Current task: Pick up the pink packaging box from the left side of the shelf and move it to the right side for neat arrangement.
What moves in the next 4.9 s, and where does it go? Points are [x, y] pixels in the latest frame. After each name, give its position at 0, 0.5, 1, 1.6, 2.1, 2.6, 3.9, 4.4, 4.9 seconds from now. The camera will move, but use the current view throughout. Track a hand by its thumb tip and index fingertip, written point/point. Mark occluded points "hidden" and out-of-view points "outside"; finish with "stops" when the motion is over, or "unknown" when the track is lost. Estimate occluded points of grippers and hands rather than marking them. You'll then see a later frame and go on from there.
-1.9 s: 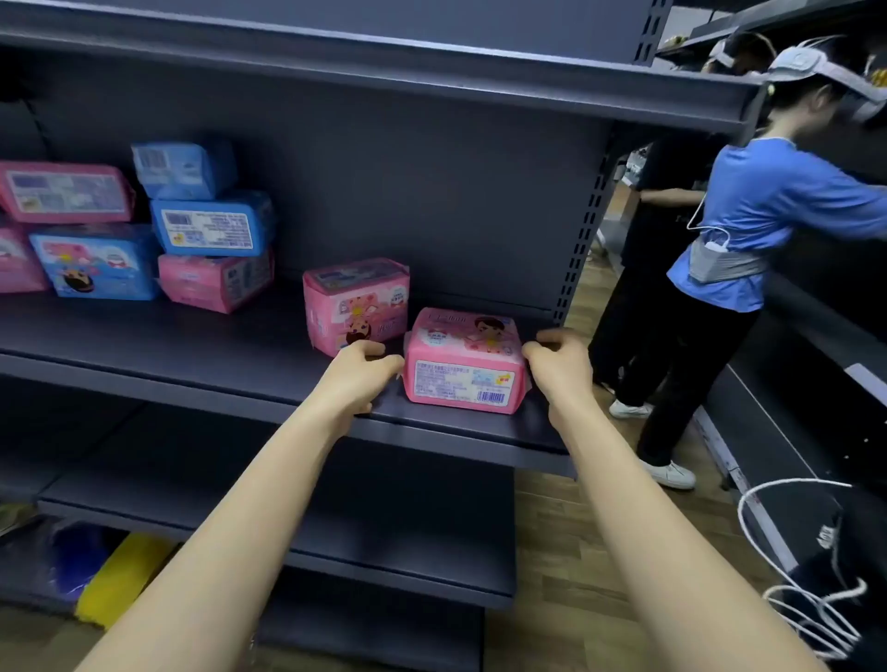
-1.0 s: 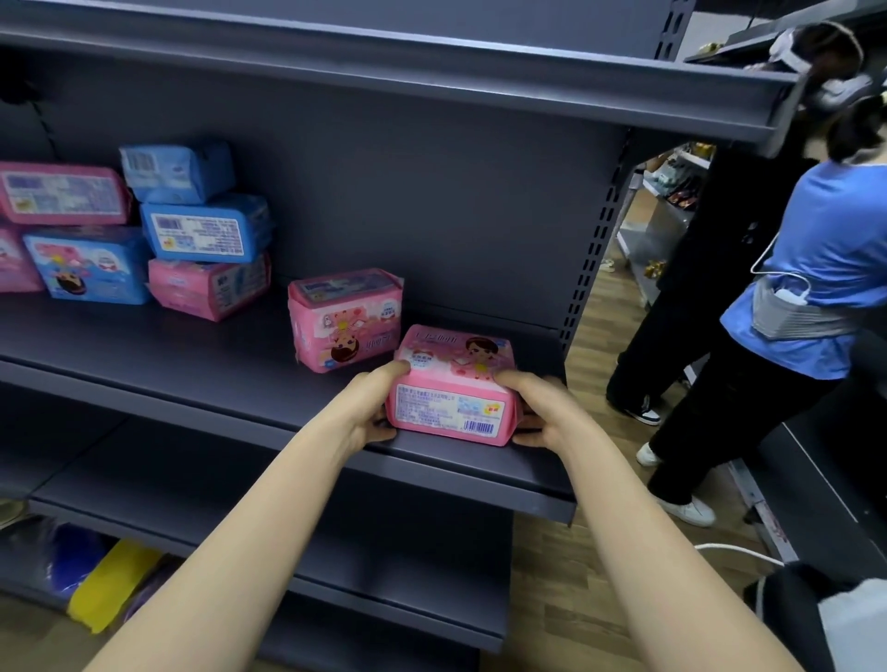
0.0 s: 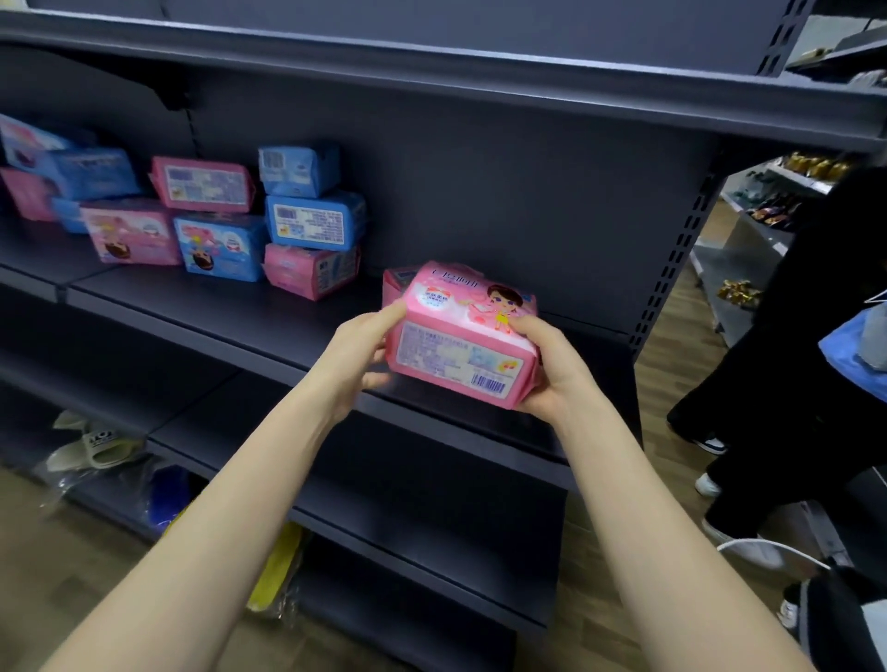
pink sanitary pad pack: [464, 337] [419, 380] [239, 431] outside outside outside outside outside outside
left hand: [415, 305]/[419, 314] [338, 426]/[343, 289] [182, 507]/[162, 380] outside outside outside outside outside outside
right hand: [498, 324]/[495, 331] [449, 367]/[447, 386] [350, 363]/[296, 407] outside outside outside outside outside outside

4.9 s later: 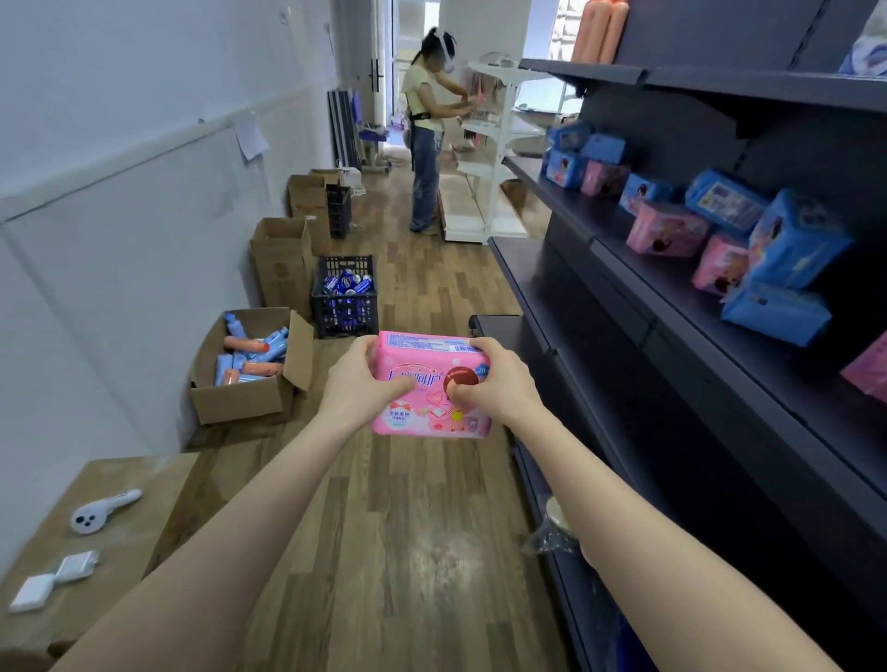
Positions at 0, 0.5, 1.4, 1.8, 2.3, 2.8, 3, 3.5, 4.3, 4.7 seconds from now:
pink sanitary pad pack: [431, 384] [467, 322] [453, 282] [429, 247] [431, 236] [459, 217] [469, 209] [473, 203] [459, 186] [453, 180]
left hand: [414, 383]/[384, 341] [455, 316]/[432, 292] [443, 276]/[424, 261] [421, 240]/[407, 228] [424, 227]/[411, 217] [453, 211]/[440, 202] [463, 204]/[451, 195] [471, 201]/[459, 187] [458, 183]/[451, 175] [451, 178]/[446, 170]
right hand: [448, 385]/[470, 336] [478, 320]/[493, 289] [464, 278]/[472, 259] [437, 245]/[447, 230] [439, 233]/[448, 223] [466, 215]/[473, 206] [477, 206]/[483, 197] [478, 201]/[482, 190] [461, 186]/[471, 177] [455, 180]/[465, 172]

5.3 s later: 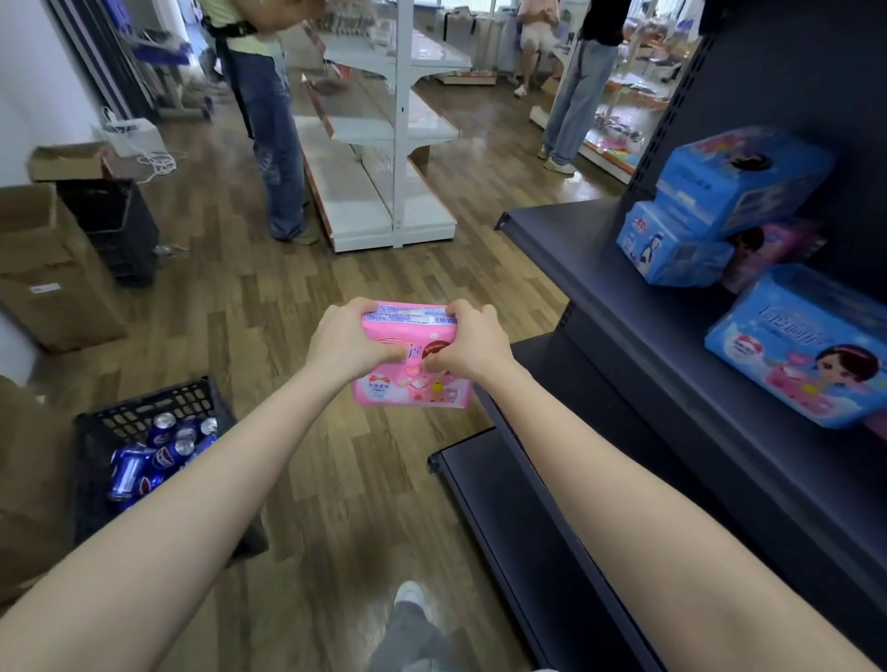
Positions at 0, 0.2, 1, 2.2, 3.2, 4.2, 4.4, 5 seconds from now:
pink sanitary pad pack: [412, 353] [423, 307] [460, 219] [576, 213] [568, 208] stops
blue pad pack with cartoon girl: [741, 182] [741, 182] [741, 182] [741, 182] [737, 171] [765, 182] [790, 197] outside
small light blue pad pack: [671, 248] [671, 248] [671, 248] [671, 248] [682, 256] [687, 268] [697, 280] [784, 347]
blue pad pack with cartoon girl: [804, 346] [804, 346] [804, 346] [804, 346] [814, 331] [840, 346] [849, 350] outside
left hand: [407, 349]/[375, 301] [421, 296]/[392, 250] [455, 195]/[437, 153] [558, 185]/[565, 150] [698, 207]/[711, 122] [755, 222]/[721, 159] [776, 237]/[743, 171] outside/[875, 232]
right hand: [421, 361]/[443, 314] [432, 309]/[457, 266] [467, 210]/[497, 170] [575, 194]/[614, 171] [702, 243]/[740, 219] [711, 278]/[750, 261] [726, 285]/[769, 270] [854, 355]/outside

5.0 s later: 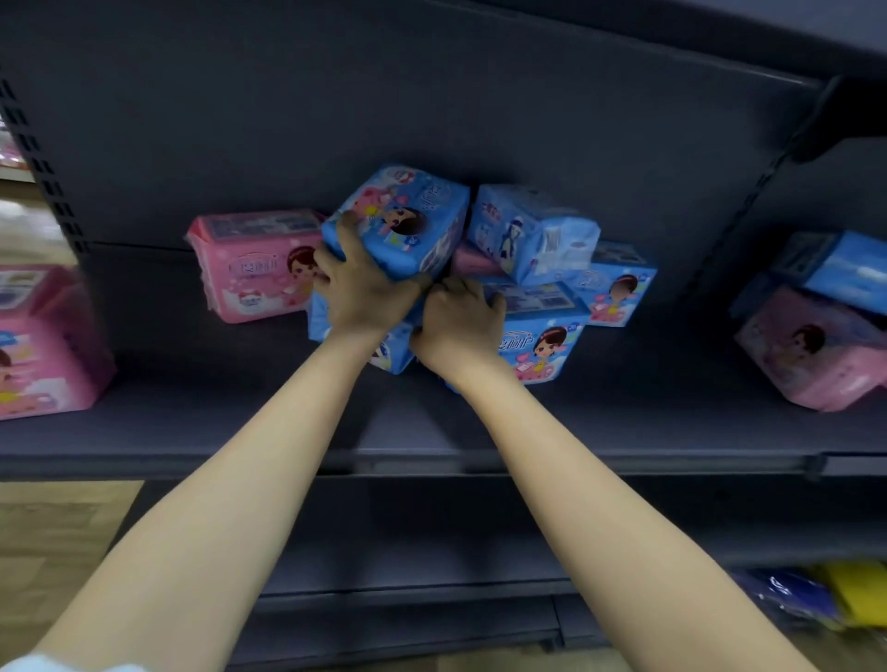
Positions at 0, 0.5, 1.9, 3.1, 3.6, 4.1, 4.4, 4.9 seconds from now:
pink sanitary pad pack: [35, 341] [35, 341] [35, 341] [35, 341] [35, 341] [35, 341] [35, 341] outside
pink sanitary pad pack: [261, 263] [261, 263] [264, 259] [397, 284] stops
blue pad pack with cartoon girl: [399, 223] [497, 231] [538, 240] stops
small light blue pad pack: [374, 337] [465, 344] [523, 327] stops
blue pad pack with cartoon girl: [524, 333] [619, 342] stops
small light blue pad pack: [532, 233] [628, 247] [620, 248] stops
pale pink pad pack: [474, 260] [561, 272] [591, 281] [591, 281] [591, 281] [591, 281] [591, 281] hidden
blue pad pack with cartoon girl: [611, 284] [747, 299] hidden [685, 291] [685, 291] hidden hidden hidden
left hand: [429, 273]/[348, 213] [528, 282]/[454, 226] [247, 290]/[193, 239] [366, 307]/[359, 256] [279, 338]/[276, 295] [194, 369]/[192, 304] [121, 398]/[111, 325] outside
right hand: [421, 325]/[430, 287] [514, 328]/[525, 295] [290, 314]/[305, 278] [403, 325]/[442, 289] [314, 341]/[340, 303] [242, 366]/[257, 322] [183, 397]/[193, 341] outside/[8, 319]

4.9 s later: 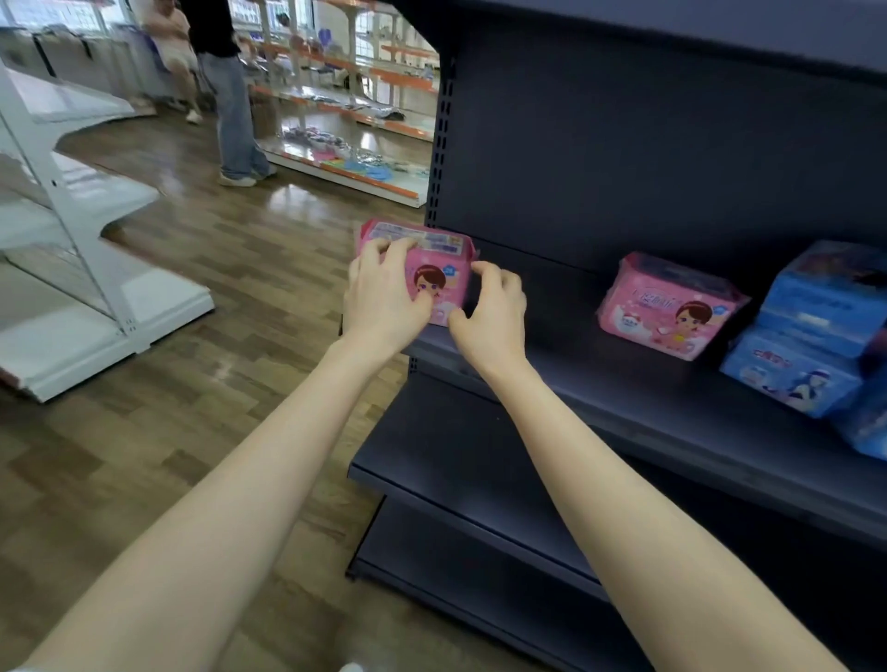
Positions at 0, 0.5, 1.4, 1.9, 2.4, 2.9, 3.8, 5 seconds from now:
pink sanitary pad pack: [419, 272] [418, 272] [483, 243] [505, 233] [525, 246] stops
left hand: [422, 287]/[408, 235] [396, 281]/[391, 220] [470, 247]/[475, 204] [496, 232]/[503, 191] [517, 246]/[521, 210] [519, 246]/[524, 210] [552, 288]/[566, 251] [656, 312]/[678, 267]
right hand: [458, 306]/[473, 261] [426, 286]/[442, 237] [482, 247]/[496, 208] [505, 237]/[521, 201] [530, 249]/[540, 212] [535, 250]/[542, 215] [573, 295]/[589, 257] [695, 316]/[712, 271]

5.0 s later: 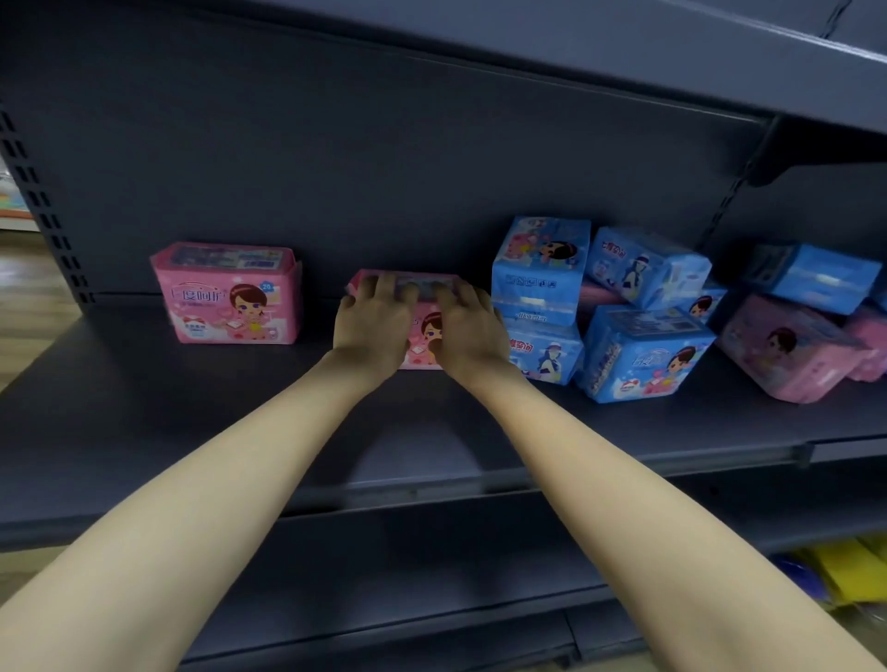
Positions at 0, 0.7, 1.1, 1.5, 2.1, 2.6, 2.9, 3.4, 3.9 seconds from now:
pink sanitary pad pack: [416, 319] [410, 319] [409, 318] [400, 311] [364, 293] [301, 265] [258, 253] [235, 224] [223, 213]
left hand: [401, 336]/[406, 280] [401, 338]/[394, 284] [393, 333]/[396, 283] [382, 325]/[389, 275] [336, 301]/[346, 243] [273, 262]/[276, 204] [221, 247]/[218, 201] [192, 212]/[193, 178] [180, 201]/[178, 166]
right hand: [438, 328]/[438, 276] [424, 330]/[424, 283] [432, 317]/[423, 283] [425, 311]/[414, 274] [381, 291]/[373, 251] [321, 263]/[305, 213] [269, 240]/[260, 198] [245, 215]/[243, 171] [231, 207]/[228, 163]

